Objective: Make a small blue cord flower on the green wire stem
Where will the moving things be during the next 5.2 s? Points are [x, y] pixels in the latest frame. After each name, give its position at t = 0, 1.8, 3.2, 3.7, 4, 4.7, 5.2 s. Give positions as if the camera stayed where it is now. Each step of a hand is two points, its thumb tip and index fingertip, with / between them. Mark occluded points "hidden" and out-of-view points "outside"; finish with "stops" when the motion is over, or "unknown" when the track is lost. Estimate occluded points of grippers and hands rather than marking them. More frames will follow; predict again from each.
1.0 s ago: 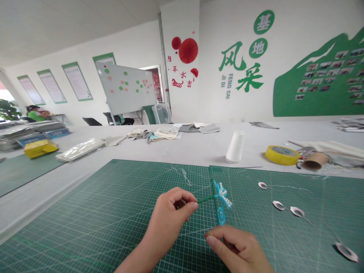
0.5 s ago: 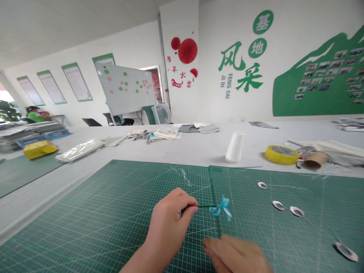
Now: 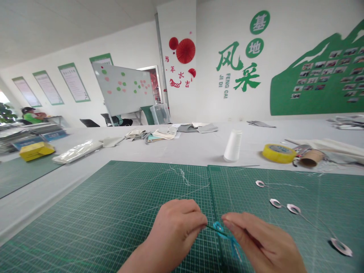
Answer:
blue cord flower on green wire stem: [223, 234] [217, 227] [215, 199] [205, 186] [202, 183] [216, 197] [209, 190]
left hand: [204, 222]/[207, 233] [202, 222]/[206, 231] [194, 205]/[200, 205] [187, 197]/[191, 197] [185, 195]/[189, 195] [197, 207]/[202, 207] [196, 204]/[197, 202]
right hand: [229, 226]/[220, 225] [226, 232]/[218, 232] [203, 235]/[206, 250] [224, 209]/[227, 220] [224, 213]/[225, 221] [207, 229]/[200, 207] [215, 211]/[213, 227]

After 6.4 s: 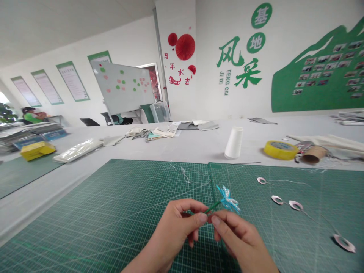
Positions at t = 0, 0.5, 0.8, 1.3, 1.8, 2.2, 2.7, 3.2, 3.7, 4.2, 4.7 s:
blue cord flower on green wire stem: [223, 200] [225, 204] [229, 207] [228, 207] [225, 204] [225, 204] [229, 209] [237, 203] [236, 203] [236, 205] [227, 202]
left hand: [208, 215]/[208, 214] [209, 218]/[210, 216] [212, 221]/[214, 220] [213, 223]/[213, 221] [211, 219]/[211, 218] [212, 220]/[209, 219] [214, 222]/[208, 222] [208, 212]/[212, 220] [207, 210]/[212, 218] [208, 214]/[212, 221] [207, 216]/[210, 224]
right hand: [211, 216]/[204, 224] [214, 218]/[209, 219] [215, 214]/[211, 212] [214, 216]/[209, 216] [215, 216]/[209, 216] [214, 218]/[208, 215] [210, 223]/[209, 221] [222, 209]/[220, 213] [223, 210]/[220, 213] [220, 212]/[217, 214] [215, 216]/[207, 220]

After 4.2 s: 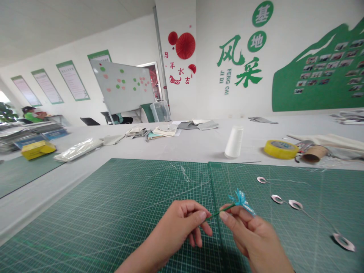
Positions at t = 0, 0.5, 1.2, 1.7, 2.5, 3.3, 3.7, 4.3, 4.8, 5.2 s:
blue cord flower on green wire stem: [235, 204] [227, 201] [225, 212] [239, 255] [228, 207] [219, 199] [219, 212] [249, 261] [218, 192] [215, 189]
left hand: [208, 212]/[212, 219] [206, 214]/[210, 223] [196, 209]/[207, 212] [199, 222]/[213, 236] [202, 212]/[207, 218] [192, 204]/[202, 207] [192, 208]/[203, 210] [211, 232]/[219, 244] [197, 206]/[200, 209] [196, 203]/[199, 207]
right hand: [219, 211]/[217, 213] [215, 215]/[207, 219] [221, 229]/[214, 223] [219, 223]/[223, 233] [212, 218]/[216, 228] [207, 231]/[205, 240] [226, 227]/[217, 223] [217, 220]/[222, 229] [209, 220]/[214, 234] [208, 225]/[211, 241]

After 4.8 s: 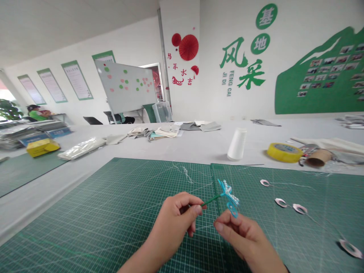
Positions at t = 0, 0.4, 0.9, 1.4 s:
blue cord flower on green wire stem: [224, 194] [220, 190] [219, 191] [220, 219]
left hand: [202, 207]/[205, 211] [201, 204]/[203, 208] [197, 203]/[203, 206] [191, 210]/[205, 214]

